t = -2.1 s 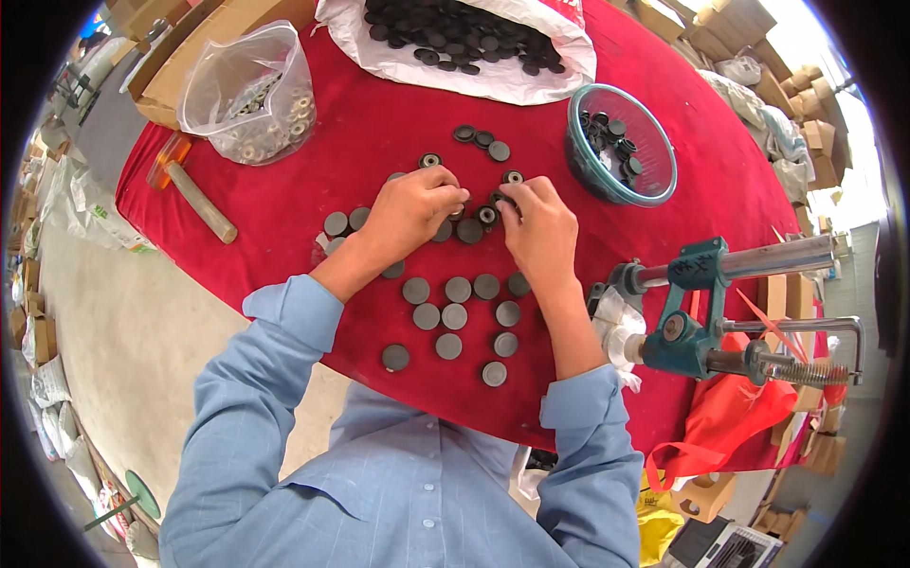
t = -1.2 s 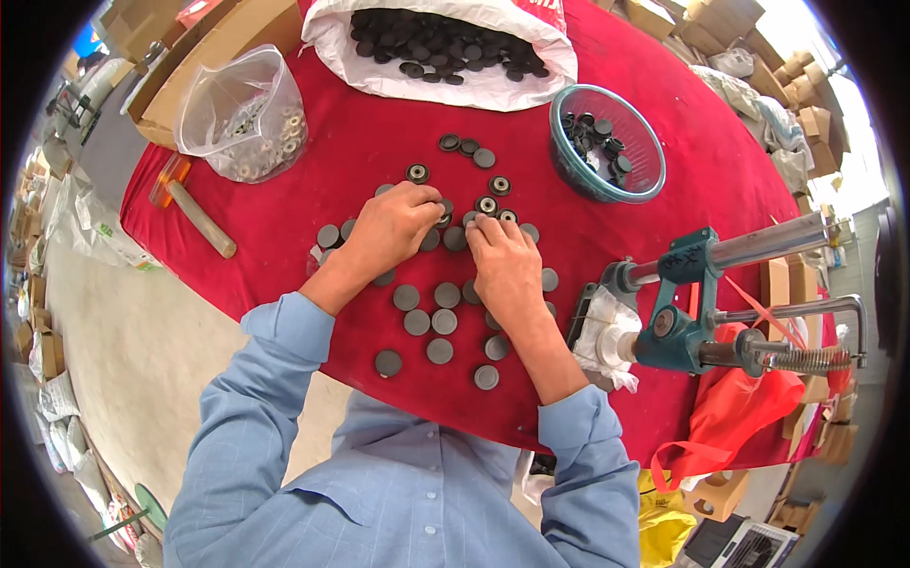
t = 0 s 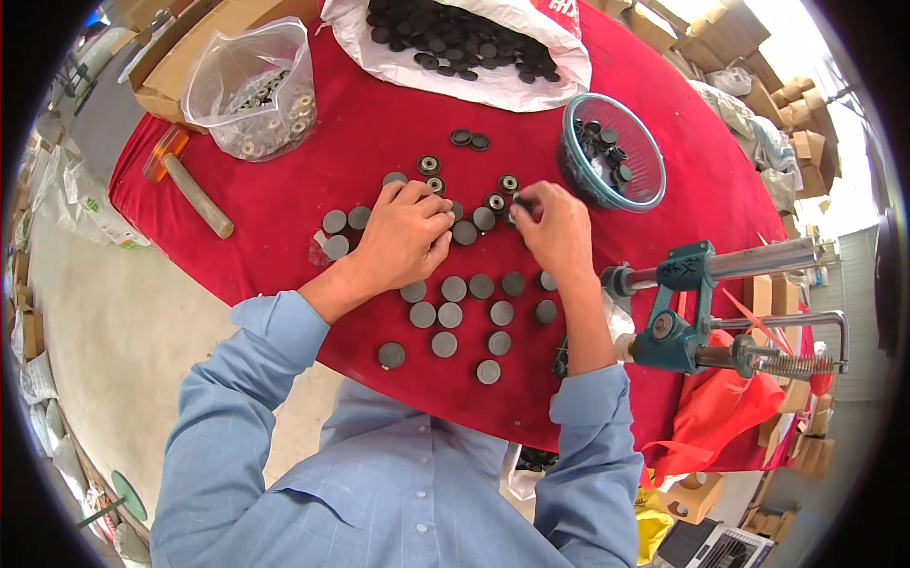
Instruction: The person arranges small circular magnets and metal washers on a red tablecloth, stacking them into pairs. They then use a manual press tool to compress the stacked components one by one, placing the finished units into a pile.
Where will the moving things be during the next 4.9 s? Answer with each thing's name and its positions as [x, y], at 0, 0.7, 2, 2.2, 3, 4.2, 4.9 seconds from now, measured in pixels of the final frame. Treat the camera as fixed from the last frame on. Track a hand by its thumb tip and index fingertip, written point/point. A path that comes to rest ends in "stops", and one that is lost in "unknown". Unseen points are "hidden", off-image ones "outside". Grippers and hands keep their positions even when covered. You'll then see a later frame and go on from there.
dark round cap: [461, 138] [459, 133] [437, 185] [440, 185] [438, 186] hidden [437, 189]
dark round cap: [479, 142] [479, 142] [503, 195] [500, 199] hidden hidden [500, 205]
dark round cap: [523, 206] [512, 215] hidden hidden hidden hidden [519, 227]
left hand: [443, 235]/[449, 220] [458, 141]/[462, 121] [433, 201]/[437, 193] [430, 207]/[437, 194] [427, 215]/[439, 195] [439, 222]/[452, 196] [433, 211]/[443, 178]
right hand: [516, 209]/[527, 197] [512, 245]/[512, 213] [507, 201]/[509, 193] [504, 211]/[503, 202] [512, 210]/[505, 196] [620, 144]/[630, 149] [590, 119]/[581, 123]

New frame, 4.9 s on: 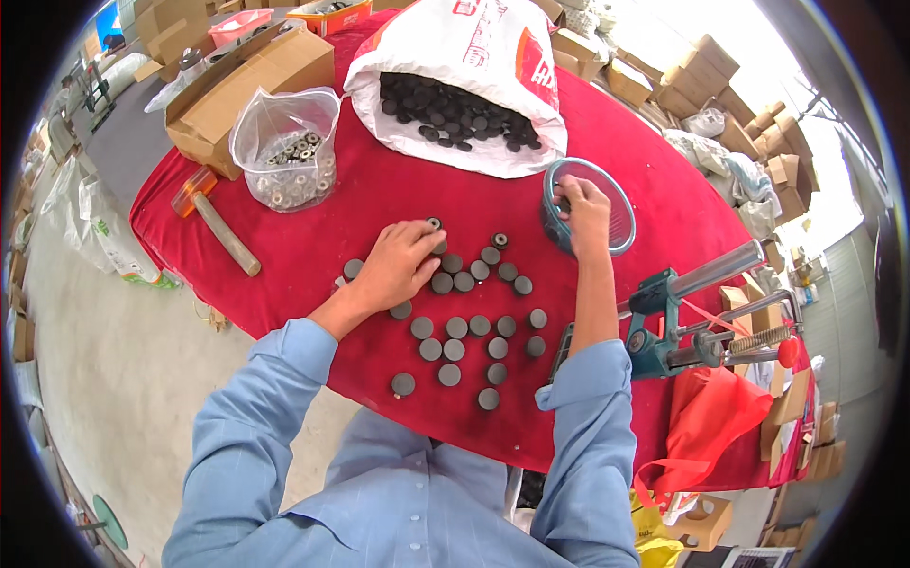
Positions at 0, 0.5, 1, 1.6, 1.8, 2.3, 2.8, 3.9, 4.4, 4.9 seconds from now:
dark round cap: hidden [497, 206] [510, 223] [524, 241] [515, 235] [499, 237] [501, 237] [503, 239] [483, 246] [489, 254]
dark round cap: hidden [428, 227] [432, 223] [432, 226] hidden hidden hidden [432, 222] [438, 226] [450, 245]
dark round cap: [439, 246] [439, 246] [439, 246] [439, 246] [439, 246] [439, 246] [439, 246] [439, 246] [441, 245] [459, 265]
dark round cap: [491, 256] [491, 256] [491, 256] [491, 256] [491, 256] [491, 256] [491, 256] [491, 256] [467, 250] [476, 269]
dark round cap: [481, 270] [481, 270] [481, 270] [481, 270] [481, 270] [481, 270] [481, 270] [481, 270] [472, 266] [487, 288]
dark round cap: [452, 263] [452, 263] [452, 263] [452, 263] [452, 263] [452, 263] [452, 263] [452, 263] [449, 261] [461, 285]
dark round cap: [489, 399] [489, 399] [489, 399] [489, 399] [489, 399] [489, 399] [489, 399] [501, 346] stops
dark round cap: [449, 375] [449, 375] [449, 375] [449, 375] [449, 375] [449, 375] [449, 375] [448, 329] [452, 344] [452, 344]
left hand: [434, 263]/[442, 235] [421, 212]/[434, 212] [430, 220]/[435, 208] [428, 229]/[435, 219] [421, 233]/[437, 220] [408, 244]/[435, 221] [413, 239]/[432, 213] [388, 292]/[364, 231] [434, 265]/[437, 215] [423, 304]/[419, 240]
right hand: [562, 178]/[555, 183] [483, 207]/[480, 191] [526, 248]/[538, 235] [522, 244]/[528, 234] [517, 237]/[521, 227] [506, 250]/[503, 242] [518, 246]/[507, 233] [498, 291]/[539, 259] [487, 250]/[484, 230] [503, 322]/[538, 288]

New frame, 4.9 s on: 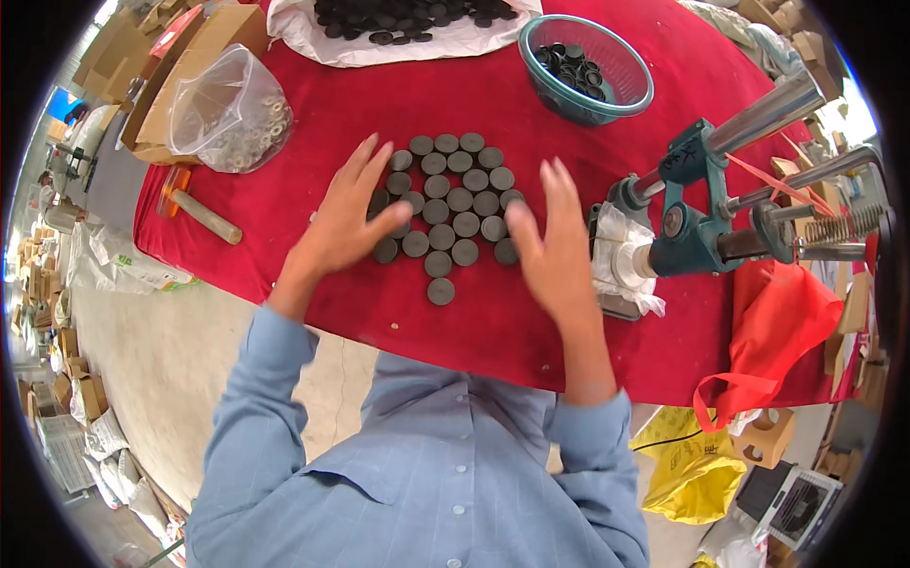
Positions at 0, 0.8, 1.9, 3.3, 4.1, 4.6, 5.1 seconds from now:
dark round cap: [441, 291] [429, 285] [407, 265] stops
dark round cap: [506, 251] [509, 257] hidden [489, 258] stops
left hand: [408, 216]/[389, 147] [429, 297]/[421, 272] [499, 261]/[510, 226] [479, 193]/[468, 148] [488, 219]/[484, 165] [382, 214]/[373, 172] [438, 217]/[432, 181]
right hand: [503, 217]/[542, 168] [510, 302]/[521, 265] [509, 304]/[506, 287] stops

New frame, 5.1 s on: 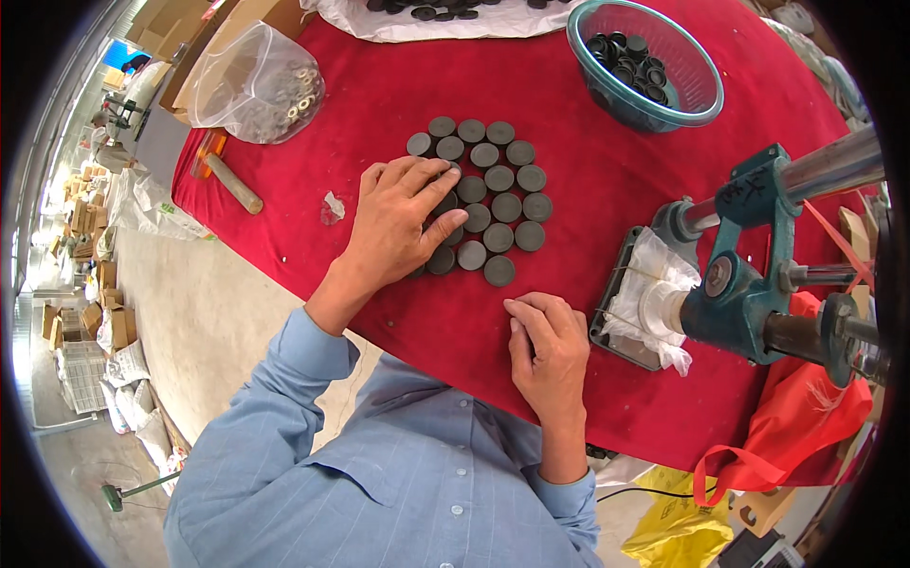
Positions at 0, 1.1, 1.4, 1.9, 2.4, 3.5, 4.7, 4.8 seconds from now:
left hand: [456, 213]/[454, 172] [478, 187]/[484, 153] [491, 192]/[491, 155] [408, 186]/[386, 127] [439, 274]/[413, 198] [494, 283]/[501, 230] [419, 287]/[373, 206] [435, 286]/[389, 188]
right hand: [517, 322]/[513, 304] [517, 318]/[514, 302] [517, 320]/[513, 304] [522, 313]/[518, 299] [529, 314]/[523, 298] [526, 316]/[521, 301] [532, 317]/[529, 293] [530, 316]/[530, 286]

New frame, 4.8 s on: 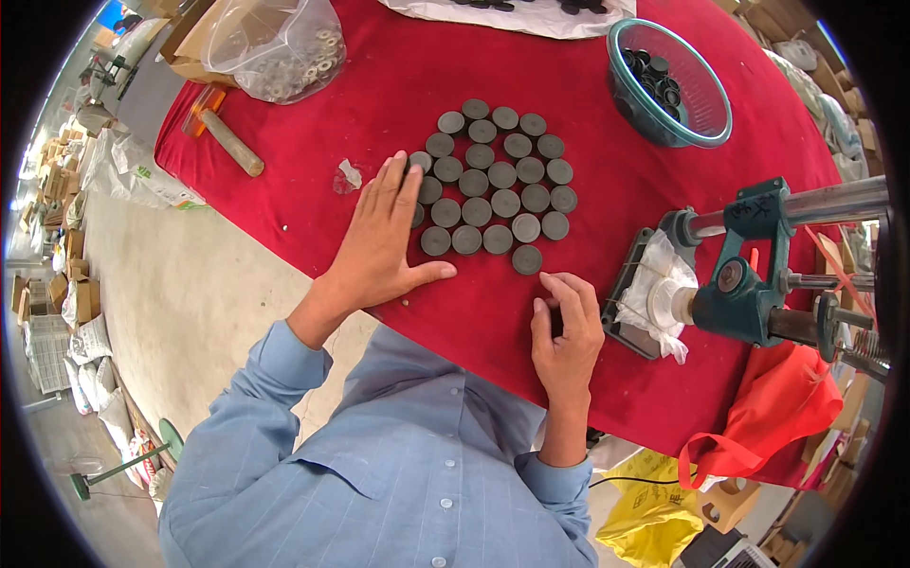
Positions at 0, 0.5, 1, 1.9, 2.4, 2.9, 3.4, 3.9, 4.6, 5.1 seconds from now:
left hand: [446, 268]/[414, 163] [463, 467]/[477, 448] [495, 443]/[518, 422] [454, 304]/[460, 299] [446, 304]/[452, 295] [425, 282]/[436, 269] [232, 499]/[242, 516] [182, 333]/[180, 308] [384, 234]/[389, 227] [429, 188]/[430, 149]
right hand: [541, 303]/[546, 275] [397, 392]/[396, 363] [528, 294]/[523, 270] [553, 264]/[535, 224] [524, 276]/[508, 244] [495, 284]/[475, 250] [469, 305]/[460, 285] [454, 284]/[443, 242] [542, 302]/[537, 257] [544, 298]/[550, 260]

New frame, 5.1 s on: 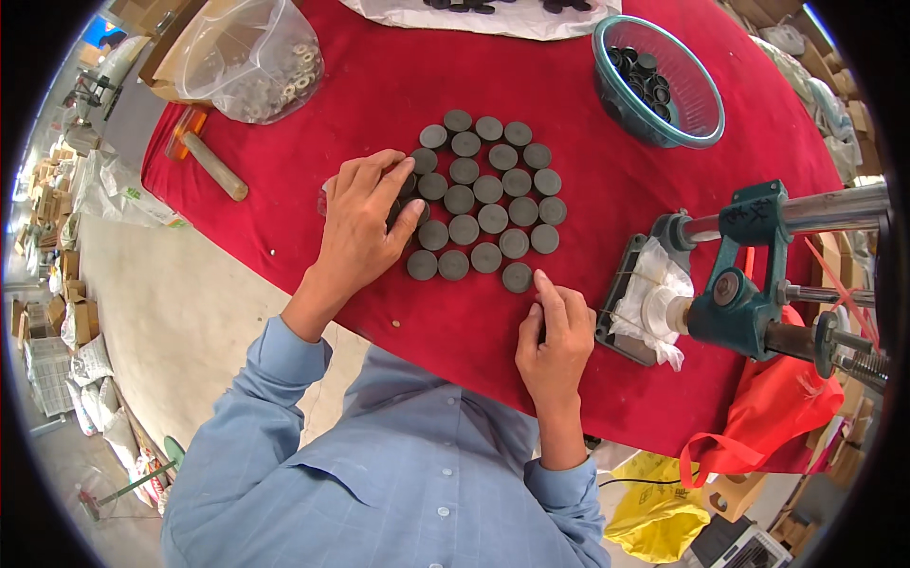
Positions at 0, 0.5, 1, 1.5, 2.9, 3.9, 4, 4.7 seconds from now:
dark round cap: [466, 143] [466, 143] [466, 143] [466, 143] [466, 143] [466, 143] [466, 143] [454, 126]
dark round cap: [464, 170] [464, 170] [464, 170] [464, 170] [464, 170] [464, 170] [464, 170] [472, 146]
dark round cap: [422, 264] [422, 264] [422, 264] [422, 264] [422, 264] [422, 264] [422, 264] [435, 243]
dark round cap: [454, 264] [454, 264] [454, 264] [454, 264] [454, 264] [454, 264] [454, 264] [464, 233]
left hand: [413, 206]/[412, 166] [412, 190]/[417, 158] [432, 170]/[434, 133] [435, 164]/[437, 129] [438, 148]/[450, 113] [448, 188]/[438, 116] [437, 222]/[415, 131] [434, 228]/[395, 144]
right hand: [537, 310]/[540, 273] [534, 308]/[538, 275] [530, 308]/[534, 278] [527, 305]/[533, 275] [526, 305]/[530, 277] [513, 297]/[562, 254] [504, 297]/[575, 249] [505, 273]/[577, 215]

